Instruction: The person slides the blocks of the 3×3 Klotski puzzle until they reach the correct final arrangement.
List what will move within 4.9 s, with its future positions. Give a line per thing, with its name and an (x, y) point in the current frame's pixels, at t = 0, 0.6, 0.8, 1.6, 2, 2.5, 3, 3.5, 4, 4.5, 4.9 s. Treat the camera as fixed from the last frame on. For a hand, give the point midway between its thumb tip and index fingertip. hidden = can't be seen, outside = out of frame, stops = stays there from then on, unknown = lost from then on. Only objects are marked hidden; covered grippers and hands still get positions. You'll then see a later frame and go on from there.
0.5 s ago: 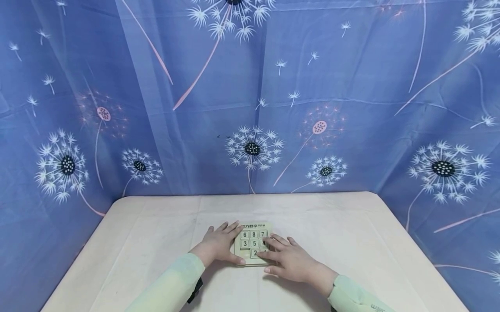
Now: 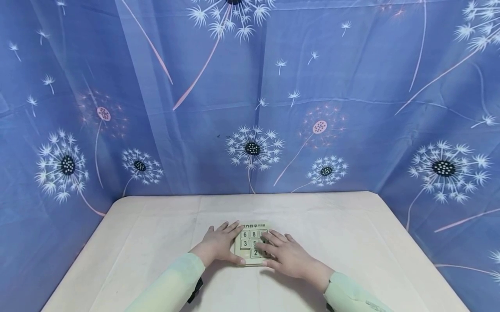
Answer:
number 3 tile: (245, 244) (245, 244) (245, 243) (245, 244) (246, 247) (245, 250) stops
right hand: (261, 253) (253, 251) (252, 250) (252, 250) (252, 252) (253, 255) (254, 258) (253, 259) (254, 260) (254, 256) (252, 238)

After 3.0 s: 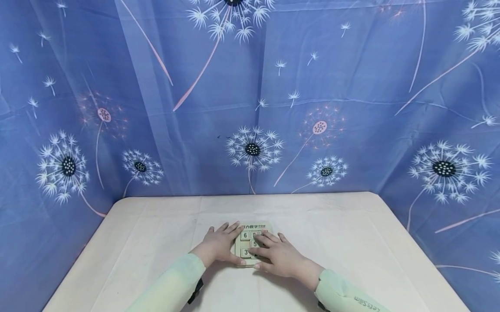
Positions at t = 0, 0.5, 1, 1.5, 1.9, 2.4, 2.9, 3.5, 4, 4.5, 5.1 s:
right hand: (254, 258) (254, 260) (254, 261) (254, 256) (252, 239) (251, 237) (250, 239) (251, 239) (251, 242) (251, 244) (251, 248)

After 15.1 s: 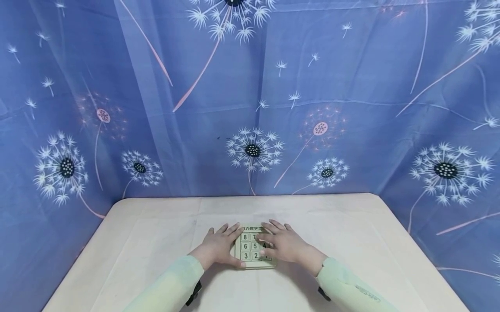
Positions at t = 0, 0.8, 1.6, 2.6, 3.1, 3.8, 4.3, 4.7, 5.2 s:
right hand: (261, 245) (273, 253) unknown

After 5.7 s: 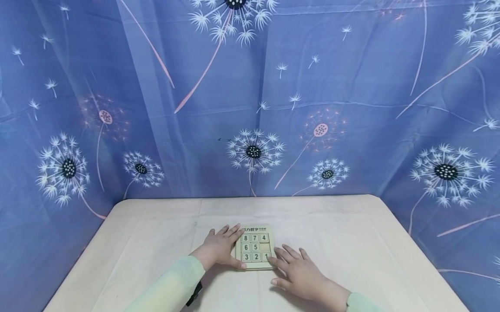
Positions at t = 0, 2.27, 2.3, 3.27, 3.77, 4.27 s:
right hand: (272, 269) (269, 258) (269, 258) (262, 268) (267, 267) (271, 267)

